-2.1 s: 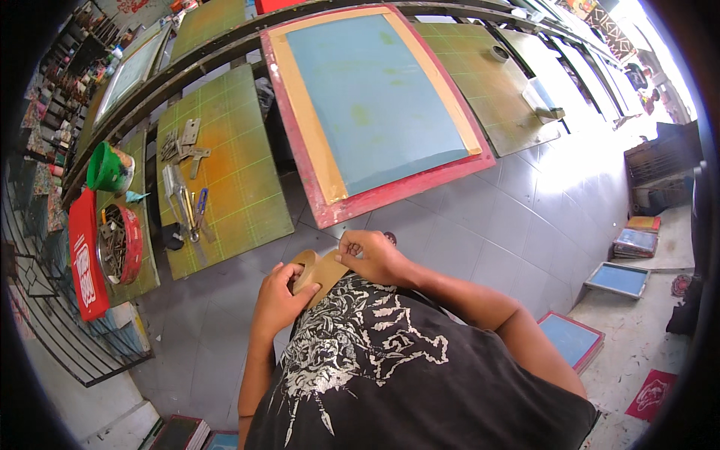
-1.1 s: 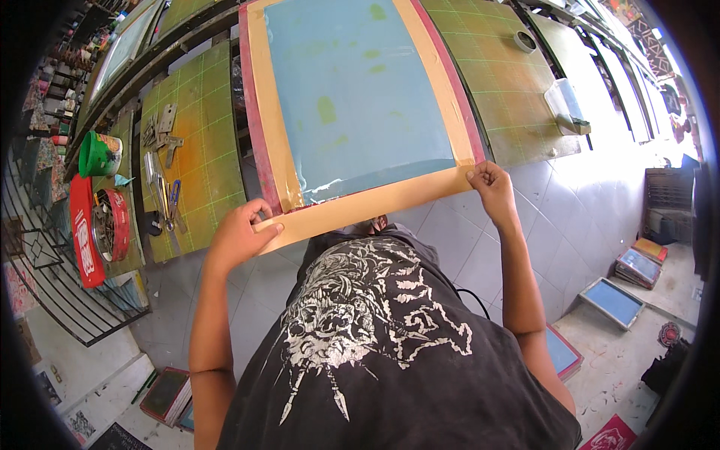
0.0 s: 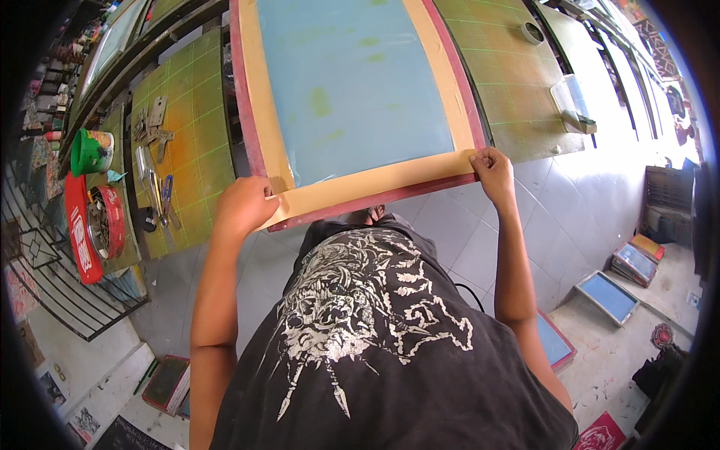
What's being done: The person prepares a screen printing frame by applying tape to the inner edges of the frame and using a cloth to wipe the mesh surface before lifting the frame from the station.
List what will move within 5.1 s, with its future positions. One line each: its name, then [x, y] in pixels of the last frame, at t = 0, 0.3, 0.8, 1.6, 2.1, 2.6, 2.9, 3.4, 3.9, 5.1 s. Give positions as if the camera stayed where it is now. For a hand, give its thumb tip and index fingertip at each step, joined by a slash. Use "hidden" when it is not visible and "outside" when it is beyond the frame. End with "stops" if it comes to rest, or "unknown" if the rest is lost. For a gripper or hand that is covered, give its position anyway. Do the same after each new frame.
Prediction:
right hand: [473, 157]/[478, 162] [473, 157]/[478, 162] [471, 157]/[478, 162] [470, 156]/[481, 154] [451, 182]/[470, 151] [398, 205]/[422, 157] [400, 203]/[425, 154] [363, 220]/[380, 169] [323, 228]/[332, 177] [342, 218]/[369, 165]

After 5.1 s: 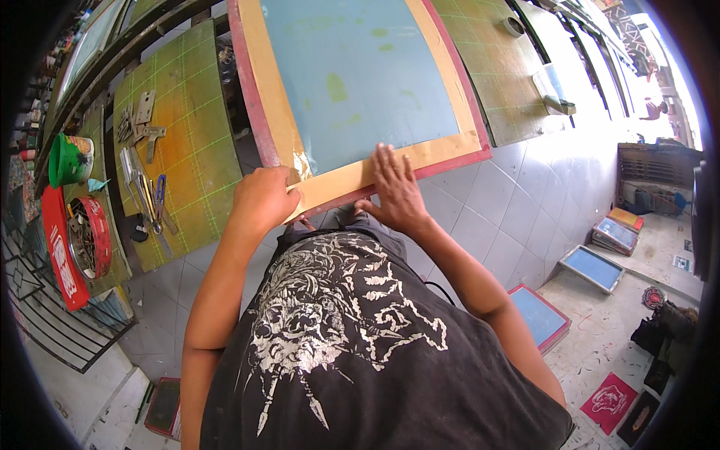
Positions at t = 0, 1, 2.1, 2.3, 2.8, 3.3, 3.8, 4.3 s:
left hand: [293, 192]/[281, 188] [294, 194]/[281, 188] [293, 195]/[281, 189] [296, 193]/[283, 189] [289, 203]/[281, 189] stops
right hand: [355, 205]/[378, 151] [383, 183]/[413, 137] [388, 180]/[416, 137] [335, 210]/[356, 154] [330, 213]/[350, 156] [300, 228]/[311, 169] [309, 218]/[326, 157] [306, 232]/[314, 174]

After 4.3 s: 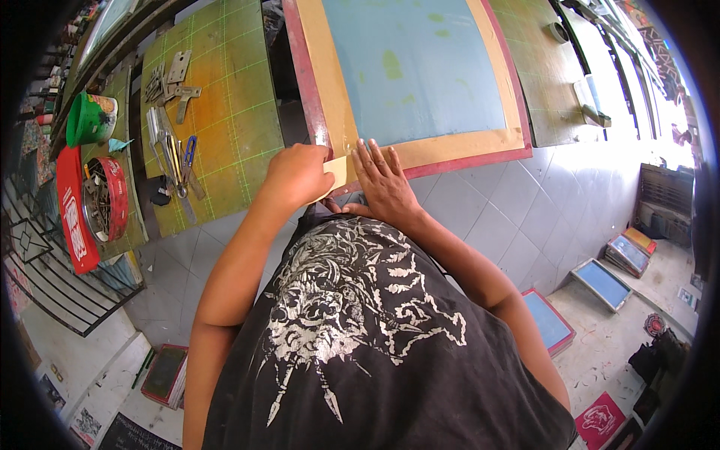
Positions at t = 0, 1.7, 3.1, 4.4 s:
brown packing tape roll: [325, 180] [284, 178] [234, 165] [233, 171]
white tape roll: [558, 33] [558, 33] [558, 33] [530, 28]
left hand: [328, 178]/[321, 164] [332, 186]/[329, 181] [260, 171]/[235, 146] [439, 176]/[414, 146]
right hand: [344, 209]/[359, 149] [334, 207]/[336, 155] [493, 153]/[522, 130] [532, 51]/[530, 43]

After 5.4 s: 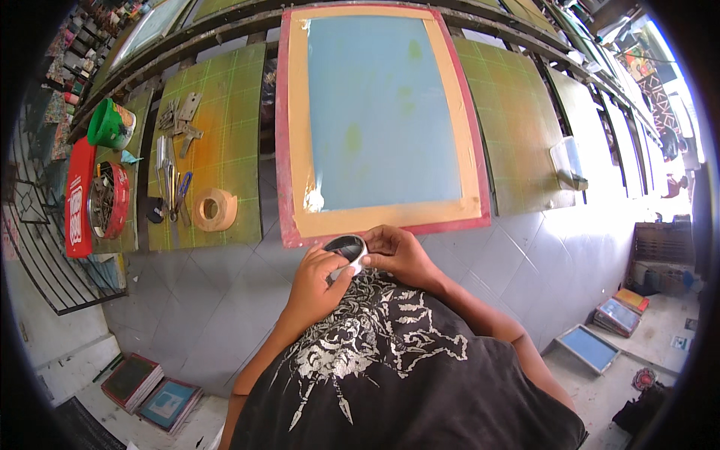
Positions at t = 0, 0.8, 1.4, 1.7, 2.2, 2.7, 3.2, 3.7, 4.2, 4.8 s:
white tape roll: [344, 254] [303, 279] [324, 292] [323, 292] [322, 291] [414, 316] [457, 320] [472, 342] [481, 348] [471, 334]
left hand: [350, 271]/[345, 269] [329, 277]/[337, 257] [335, 290]/[345, 261] [332, 276]/[343, 252] [305, 251]/[319, 258] [365, 269]/[377, 280] [404, 290]/[420, 286] [417, 304]/[423, 293] [423, 303]/[431, 295] [421, 301]/[430, 298]
right hand: [362, 259]/[361, 246] [338, 274]/[331, 260] [344, 287]/[343, 279] [349, 283]/[347, 268] [357, 259]/[340, 255] [410, 281]/[394, 272] [445, 298]/[429, 290] [450, 320]/[445, 306] [457, 334]/[458, 314] [447, 329]/[451, 314]

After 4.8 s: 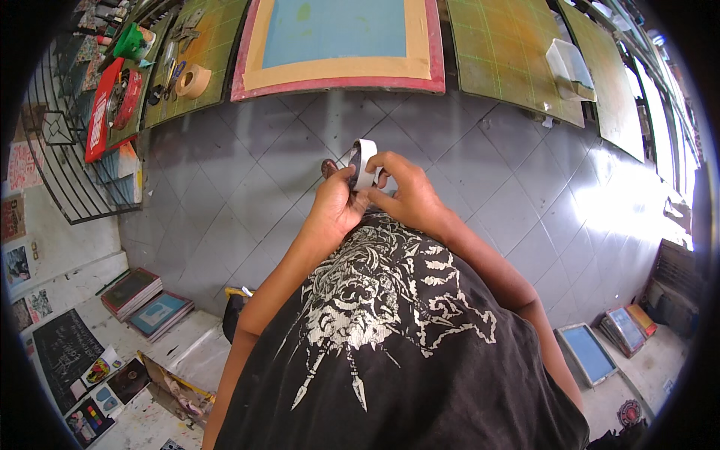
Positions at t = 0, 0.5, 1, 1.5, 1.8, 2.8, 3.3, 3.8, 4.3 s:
white tape roll: [362, 164] [369, 165] [364, 163] [366, 164] [359, 156] [363, 169] [371, 203] [374, 212] [363, 182]
left hand: [352, 164]/[366, 164] [357, 170]/[367, 161] [360, 171]/[366, 168] [358, 178]/[366, 168] [349, 171]/[359, 159] [357, 165]/[365, 164] [360, 206]/[365, 200] [363, 217]/[371, 218] [334, 183]/[343, 189]
right hand: [368, 192]/[371, 169] [368, 184]/[376, 143] [370, 189]/[356, 141] [368, 191]/[360, 146] [368, 184]/[363, 145] [377, 181]/[377, 147] [382, 204]/[362, 174] [382, 208]/[367, 188] [377, 162]/[365, 164]

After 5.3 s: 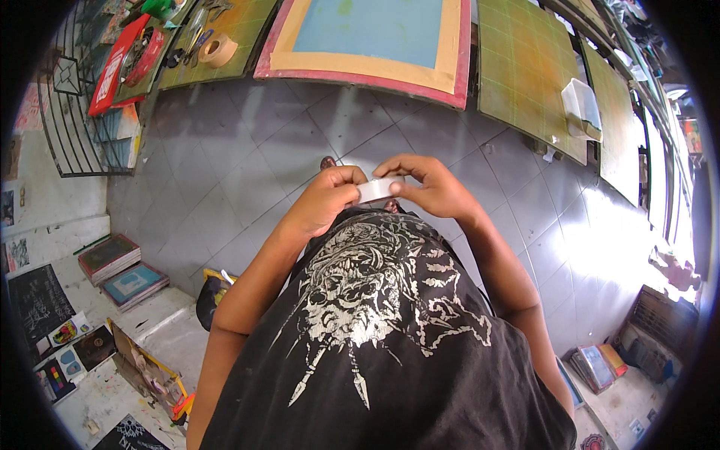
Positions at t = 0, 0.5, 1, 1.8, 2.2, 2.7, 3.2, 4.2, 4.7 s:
white tape roll: [379, 191] [378, 198] [390, 197] [398, 202] [400, 194] [416, 165] [409, 167] [407, 161] [414, 164]
left hand: [356, 197]/[364, 193] [353, 207]/[366, 202] [367, 199]/[369, 200] [383, 208]/[383, 207] [379, 207]/[389, 202] [393, 193]/[405, 185] [394, 178]/[411, 175] [382, 175]/[396, 177] [388, 181]/[407, 180]
right hand: [393, 180]/[383, 178] [392, 187]/[385, 193] [389, 191]/[387, 188] [400, 188]/[411, 194] [415, 172]/[416, 192] [441, 140]/[439, 165] [403, 155]/[411, 158] [427, 128]/[419, 145] [431, 128]/[427, 148]

